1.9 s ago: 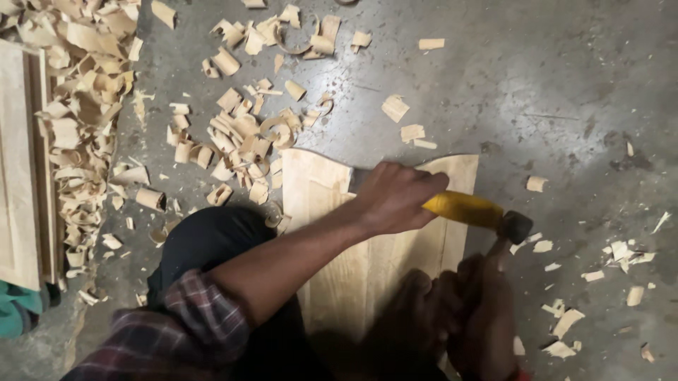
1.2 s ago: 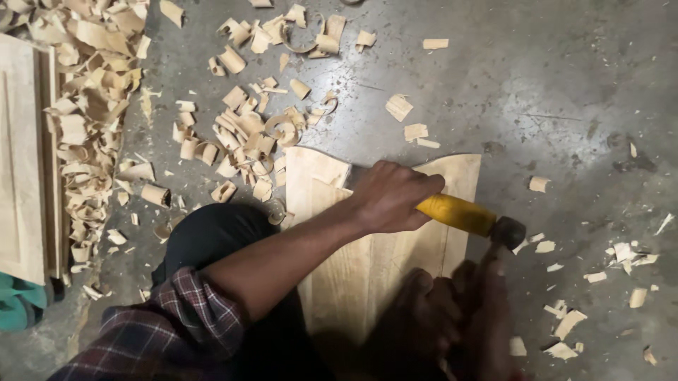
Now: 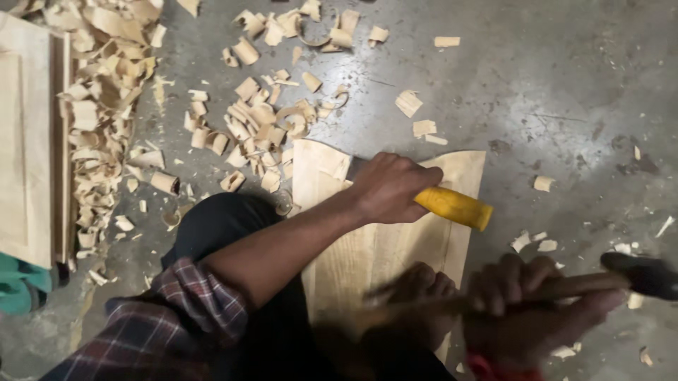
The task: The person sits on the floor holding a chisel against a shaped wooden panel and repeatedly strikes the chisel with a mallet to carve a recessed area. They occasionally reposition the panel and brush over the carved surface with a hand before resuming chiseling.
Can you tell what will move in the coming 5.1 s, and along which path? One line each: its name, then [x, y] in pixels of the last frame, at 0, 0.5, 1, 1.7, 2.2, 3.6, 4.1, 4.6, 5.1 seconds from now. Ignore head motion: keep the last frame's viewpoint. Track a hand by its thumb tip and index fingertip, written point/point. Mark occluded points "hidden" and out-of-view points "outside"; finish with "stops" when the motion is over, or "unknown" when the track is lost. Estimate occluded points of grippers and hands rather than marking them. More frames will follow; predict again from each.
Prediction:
yellow-handled chisel: [428, 197] [411, 194] [448, 209] [435, 198] [440, 213] [433, 208] [429, 204] [425, 199] [427, 197]
wooden-handled hammer: [540, 293] [463, 265] [541, 300] [524, 294] [541, 296] [487, 284] [494, 288] [470, 272] [487, 287]
left hand: [423, 202]/[425, 188] [409, 196]/[414, 180] [443, 215]/[449, 199] [432, 206]/[434, 191] [430, 221]/[443, 202] [426, 214]/[432, 199] [426, 210]/[434, 197] [425, 206]/[426, 192] [422, 204]/[428, 190]
right hand: [529, 283]/[479, 285] [505, 243]/[459, 280] [631, 286]/[542, 295] [584, 282]/[505, 292] [632, 292]/[539, 305] [531, 267]/[473, 294] [534, 268]/[475, 281] [519, 261]/[464, 294] [534, 266]/[476, 289]

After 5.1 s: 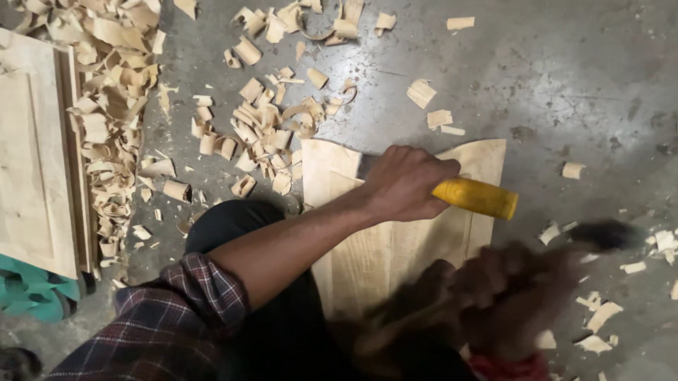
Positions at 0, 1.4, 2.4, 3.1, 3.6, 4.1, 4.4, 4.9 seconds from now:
yellow-handled chisel: [445, 189] [430, 176] [421, 171] [411, 162] [401, 149] [467, 208] [455, 187] [453, 202]
wooden-handled hammer: [514, 280] [476, 245] [470, 241] [468, 239] [489, 241] [546, 269] [541, 283] [508, 272]
left hand: [439, 196]/[445, 182] [431, 182]/[431, 169] [423, 174]/[421, 163] [420, 170]/[416, 156] [407, 158]/[403, 147] [450, 206]/[466, 187] [449, 194]/[452, 176] [446, 208]/[460, 193]
right hand: [564, 257]/[501, 283] [538, 222]/[492, 262] [528, 217]/[488, 259] [507, 219]/[476, 258] [520, 212]/[480, 246] [539, 239]/[531, 253] [534, 252]/[542, 282] [492, 263]/[496, 273]

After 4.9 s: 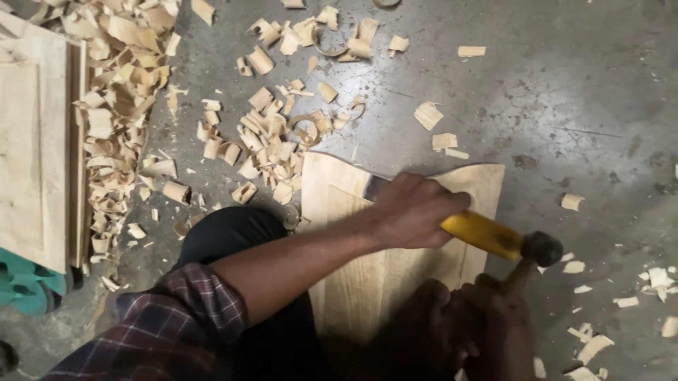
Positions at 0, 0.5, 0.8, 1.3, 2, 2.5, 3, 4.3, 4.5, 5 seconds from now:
yellow-handled chisel: [450, 222] [448, 217] [447, 215] [443, 214] [441, 210] [441, 208] [435, 201] [426, 191] [420, 189] [419, 186]
wooden-handled hammer: [501, 296] [505, 308] [501, 311] [508, 307] [487, 290] [520, 306] [490, 281] [517, 282] [479, 278] [462, 261]
left hand: [443, 228]/[458, 214] [436, 224]/[444, 210] [438, 219]/[447, 207] [435, 220]/[445, 207] [432, 215]/[442, 203] [433, 213]/[441, 200] [427, 209]/[437, 197] [425, 197]/[428, 186] [423, 198]/[425, 186] [420, 191]/[424, 177]
right hand: [485, 287]/[489, 297] [471, 282]/[475, 305] [471, 278]/[479, 304] [484, 279]/[486, 311] [469, 279]/[469, 296] [470, 294]/[479, 304] [471, 268]/[477, 281] [483, 265]/[482, 283] [461, 263]/[467, 283] [456, 264]/[471, 284]

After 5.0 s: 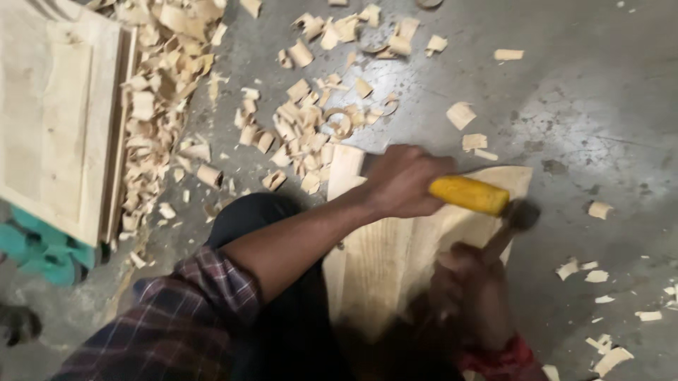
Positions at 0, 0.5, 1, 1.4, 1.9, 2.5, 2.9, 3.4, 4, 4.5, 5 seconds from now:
yellow-handled chisel: [441, 187] [436, 182] [430, 177] [426, 174] [422, 171] [419, 169] [414, 162] [346, 106] [467, 264] [592, 184] [613, 191]
wooden-handled hammer: [479, 265] [538, 274] [482, 256] [515, 259] [483, 242] [478, 241] [476, 239] [522, 247] [599, 315] stops
left hand: [441, 193]/[446, 179] [439, 188]/[443, 177] [435, 183]/[440, 169] [431, 178]/[436, 166] [429, 173]/[431, 162] [427, 170]/[427, 159] [421, 162]/[422, 154] [358, 112]/[358, 93] [444, 242]/[454, 240] [413, 229]/[398, 173] [339, 158]/[314, 139]
right hand: [473, 267]/[487, 288] [499, 244]/[496, 265] [467, 246]/[476, 263] [484, 236]/[492, 255] [461, 231]/[478, 248] [456, 228]/[472, 243] [450, 226]/[465, 243] [505, 225]/[502, 225] [480, 299]/[518, 258] [538, 197]/[566, 180] [476, 232]/[508, 209]

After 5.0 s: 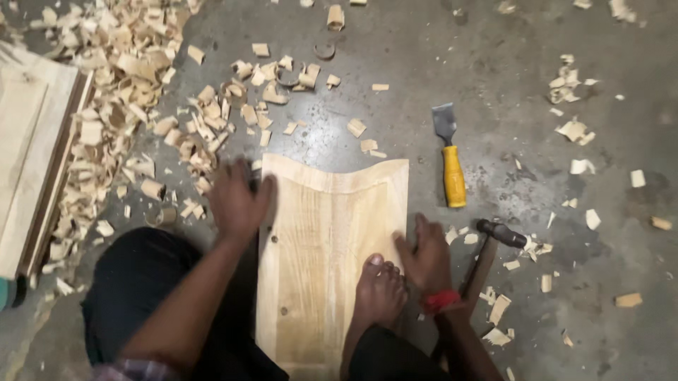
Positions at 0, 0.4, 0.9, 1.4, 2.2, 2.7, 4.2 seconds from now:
wooden panel with curved edge: [331, 267] [338, 263] [339, 266] [281, 268] [300, 254] [300, 247] [316, 240]
left hand: [276, 184]/[253, 171] [308, 191]/[279, 182] [296, 177]/[279, 173] [238, 247]/[192, 210] [247, 221]/[208, 191] [246, 228]/[203, 196] [363, 169]/[341, 120]
right hand: [397, 236]/[418, 215] [393, 245]/[416, 221] [409, 223]/[409, 204] [431, 241]/[440, 213] [424, 206]/[431, 193] [423, 202]/[432, 185] [402, 231]/[398, 225]

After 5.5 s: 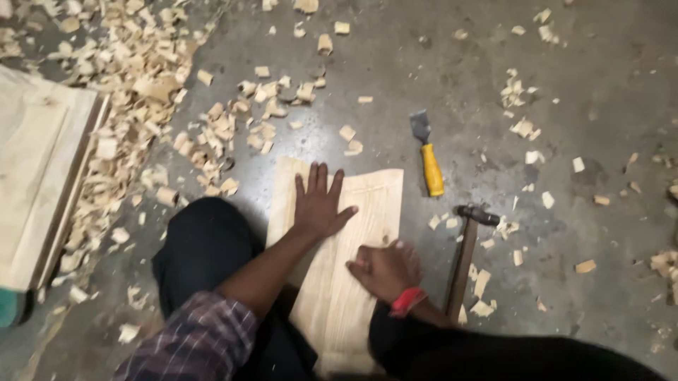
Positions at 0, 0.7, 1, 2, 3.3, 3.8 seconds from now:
yellow-handled chisel: [428, 152] [424, 166] [427, 217] [449, 186] [446, 189] [444, 184]
wooden-handled hammer: [464, 259] [464, 259] [464, 259] [516, 244] [505, 233] [517, 228]
wooden panel with curved edge: [334, 259] [323, 240] stops
left hand: [356, 209]/[338, 169] [418, 254]/[426, 211] [442, 248]/[451, 232] [469, 209]/[465, 193] [469, 217]/[465, 196] [469, 209]/[461, 193]
right hand: [347, 265]/[365, 267] [426, 215]/[432, 203] [460, 272]/[452, 251] [530, 245]/[533, 238] [496, 243]/[503, 231] [521, 238]/[536, 219]

